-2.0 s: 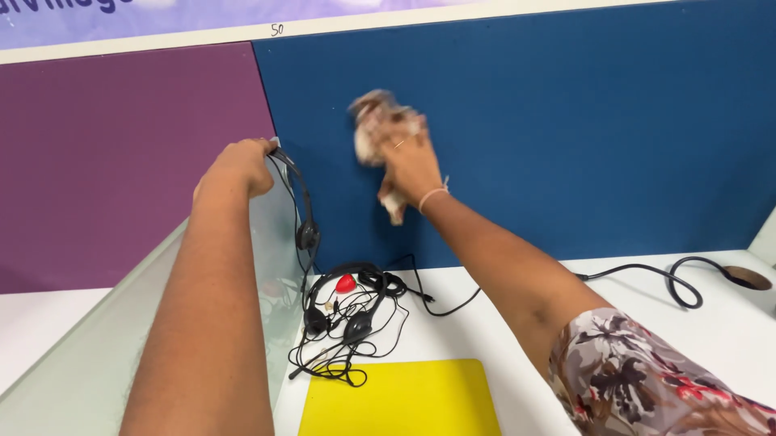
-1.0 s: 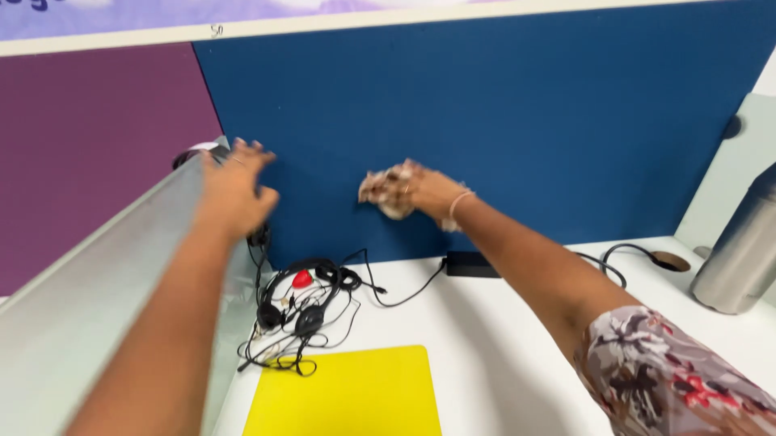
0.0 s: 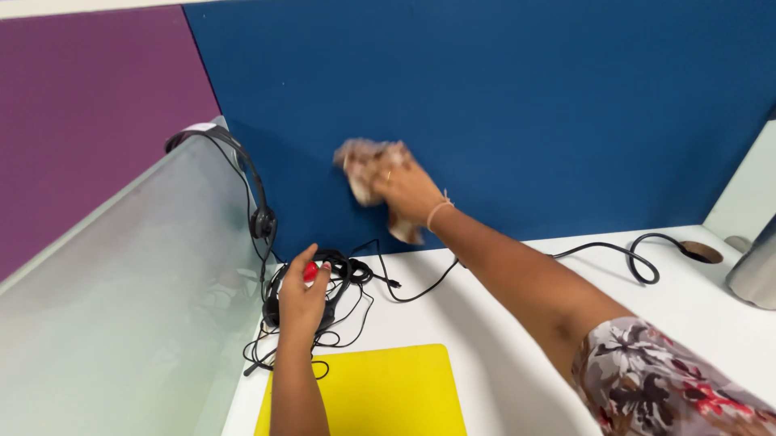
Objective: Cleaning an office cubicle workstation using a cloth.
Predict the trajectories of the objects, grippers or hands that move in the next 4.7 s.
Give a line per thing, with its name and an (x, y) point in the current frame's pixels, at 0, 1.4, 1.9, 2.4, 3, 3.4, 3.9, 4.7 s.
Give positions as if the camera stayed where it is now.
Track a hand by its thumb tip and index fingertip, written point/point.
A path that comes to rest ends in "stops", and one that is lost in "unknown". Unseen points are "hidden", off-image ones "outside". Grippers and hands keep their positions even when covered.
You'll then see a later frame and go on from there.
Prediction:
brown and white checked cloth: (370, 176) (313, 237) (406, 204) (452, 235) (466, 172) (439, 150) (450, 114) (527, 108)
black headset with red microphone tip and tangled cord: (309, 297) (314, 305) (335, 291) (335, 288) (339, 278) stops
left hand: (328, 265)/(314, 248) (291, 274)/(274, 260) (337, 277)/(320, 264) (368, 309)/(348, 281) (370, 296)/(351, 259) (364, 283)/(356, 258) (364, 284)/(358, 257) (364, 289)/(359, 262)
right hand: (384, 192)/(353, 170) (317, 257)/(301, 259) (439, 249)/(393, 217) (456, 255)/(449, 255) (477, 223)/(460, 163) (462, 168)/(438, 147) (467, 176)/(425, 128) (510, 141)/(516, 97)

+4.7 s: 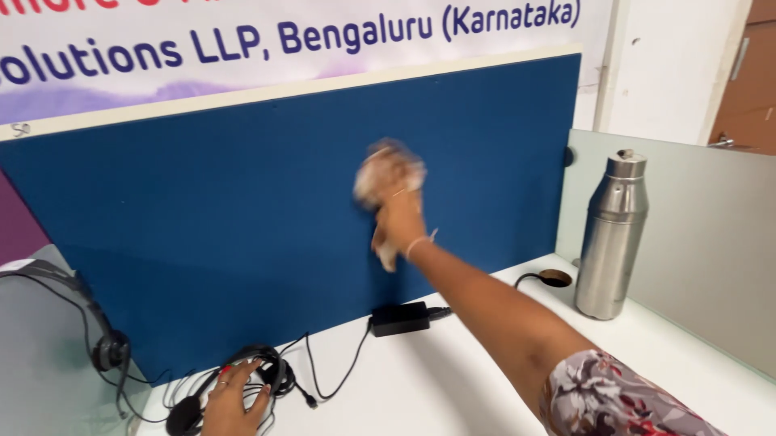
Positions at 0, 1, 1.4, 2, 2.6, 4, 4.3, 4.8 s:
brown and white checked cloth: (388, 182) (375, 160) (387, 133) (449, 148) (434, 194) (463, 257) (464, 275) (432, 333)
left hand: (268, 388)/(258, 358) (354, 252)/(335, 179) (348, 250)/(336, 181) (348, 250)/(333, 186) (350, 247)/(332, 187) (351, 241)/(332, 181) (357, 240)/(335, 179) (384, 376)/(376, 350)
right hand: (382, 211)/(376, 174) (405, 206)/(355, 163) (397, 158)/(365, 128) (467, 173)/(448, 131) (450, 203)/(424, 190) (455, 275)/(446, 274) (450, 284)/(439, 275) (440, 331)/(424, 327)

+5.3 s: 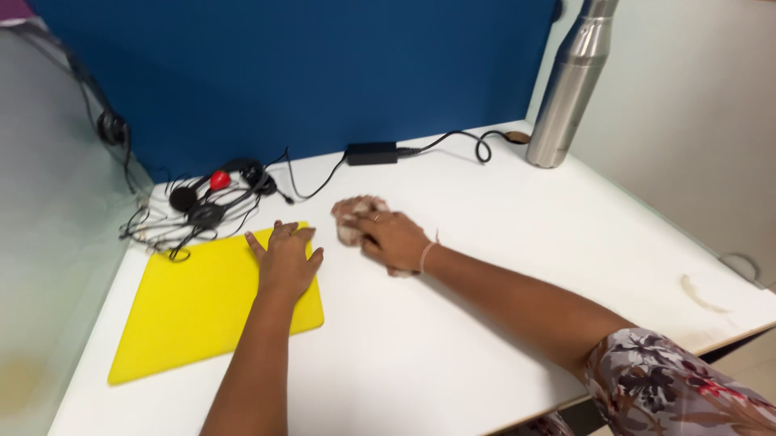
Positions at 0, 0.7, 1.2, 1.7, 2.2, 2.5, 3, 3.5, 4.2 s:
brown and white checked cloth: (361, 222) (349, 242) (346, 259) (382, 276) (384, 296) (390, 280) (407, 281) (388, 270) (422, 221)
yellow and black mouse pad: (216, 300) (216, 300) (216, 300) (216, 300) (216, 300) (218, 293) (223, 290) (302, 222) (329, 207)
left hand: (318, 255)/(312, 232) (316, 252)/(299, 234) (313, 258)/(300, 242) (298, 281)/(291, 266) (302, 292)/(288, 271) (313, 337)/(295, 294) (292, 269)/(286, 267) (219, 243)/(238, 230) (268, 247)/(257, 212)
right hand: (363, 246)/(349, 222) (361, 260)/(356, 240) (356, 285)/(347, 266) (371, 269)/(361, 268) (353, 314)/(339, 271) (364, 292)/(350, 258) (392, 245)/(380, 216) (363, 242)/(372, 192) (411, 180)/(409, 176)

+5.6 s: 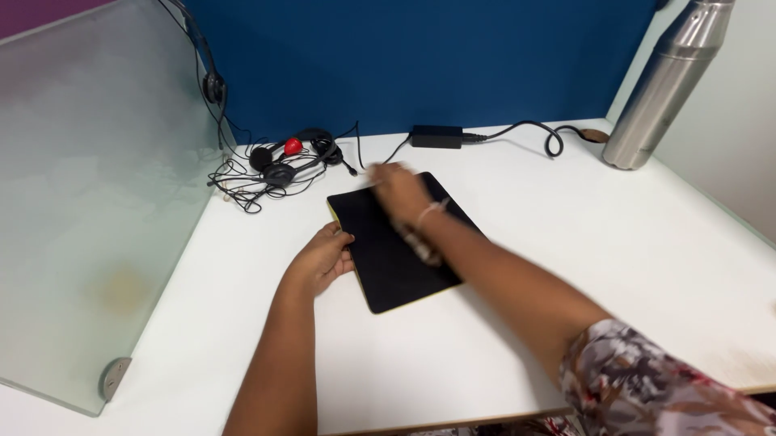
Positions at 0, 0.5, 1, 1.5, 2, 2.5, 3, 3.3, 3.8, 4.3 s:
brown and white checked cloth: (406, 224) (437, 214) (454, 217) (480, 246) (431, 242) (453, 223) (462, 211) (459, 235) (419, 248) (382, 246)
left hand: (351, 235)/(347, 222) (352, 232)/(357, 219) (345, 226)/(350, 214) (339, 226)/(337, 212) (337, 225)/(336, 208) (338, 223)/(339, 207) (337, 224)/(335, 209) (336, 227)/(332, 203) stops
right hand: (376, 179)/(373, 174) (413, 164)/(414, 165) (431, 178)/(430, 167) (445, 216)/(435, 193) (428, 263)/(410, 277) (448, 235)/(424, 237) (465, 227)/(432, 219) (473, 253)/(438, 254) (414, 256)/(394, 239) (390, 270)/(361, 255)

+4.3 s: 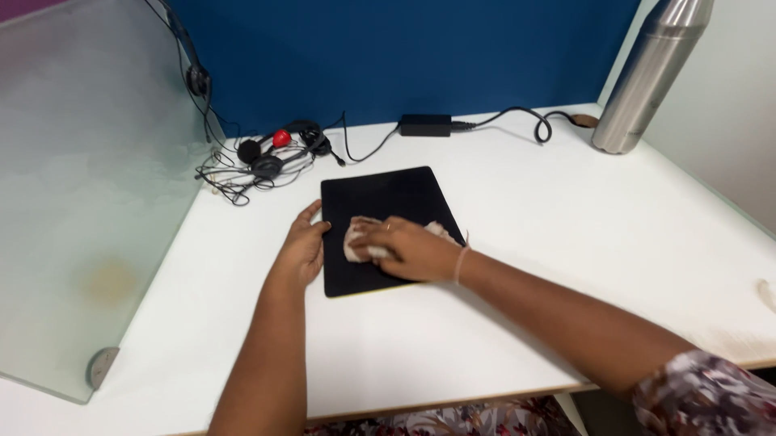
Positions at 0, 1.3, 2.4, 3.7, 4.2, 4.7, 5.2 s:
brown and white checked cloth: (373, 240) (380, 212) (357, 201) (356, 185) (362, 236) (350, 250) (377, 256)
right hand: (383, 264)/(353, 249) (392, 230)/(369, 211) (363, 214)/(352, 194) (344, 189)/(341, 175) (387, 249)/(365, 223) (379, 263)/(338, 260) (399, 264)/(369, 274)

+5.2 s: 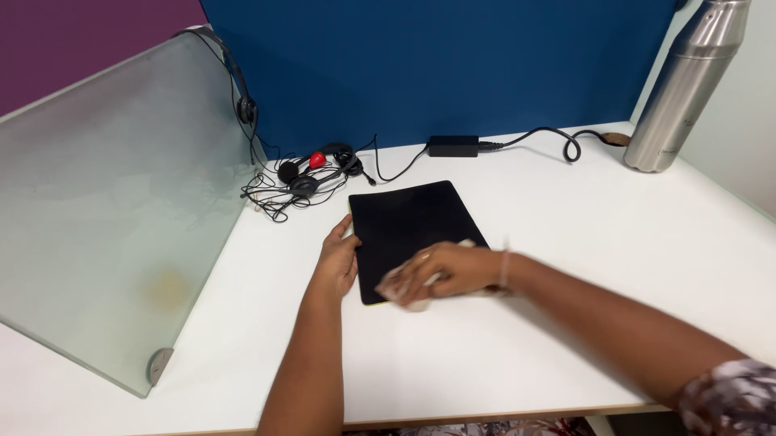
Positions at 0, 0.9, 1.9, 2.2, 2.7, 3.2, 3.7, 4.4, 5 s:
brown and white checked cloth: (410, 286) (477, 277) (422, 202) (408, 210) (452, 219) (517, 203) (517, 203) (517, 203) hidden
yellow and black mouse pad: (417, 240) (419, 239) (415, 242) (415, 242) (414, 239) (409, 243) (399, 261) outside outside
left hand: (360, 241)/(353, 214) (362, 240)/(355, 214) (361, 241)/(352, 215) (363, 241)/(351, 218) (363, 239)/(357, 215) (355, 238)/(347, 213) (333, 258)/(331, 232) outside outside
right hand: (429, 289)/(400, 299) (489, 269)/(473, 278) (417, 205)/(410, 192) (415, 217)/(399, 199) (438, 222)/(421, 200) (442, 207)/(461, 192) (453, 226)/(439, 206) (218, 420)/(192, 376) outside

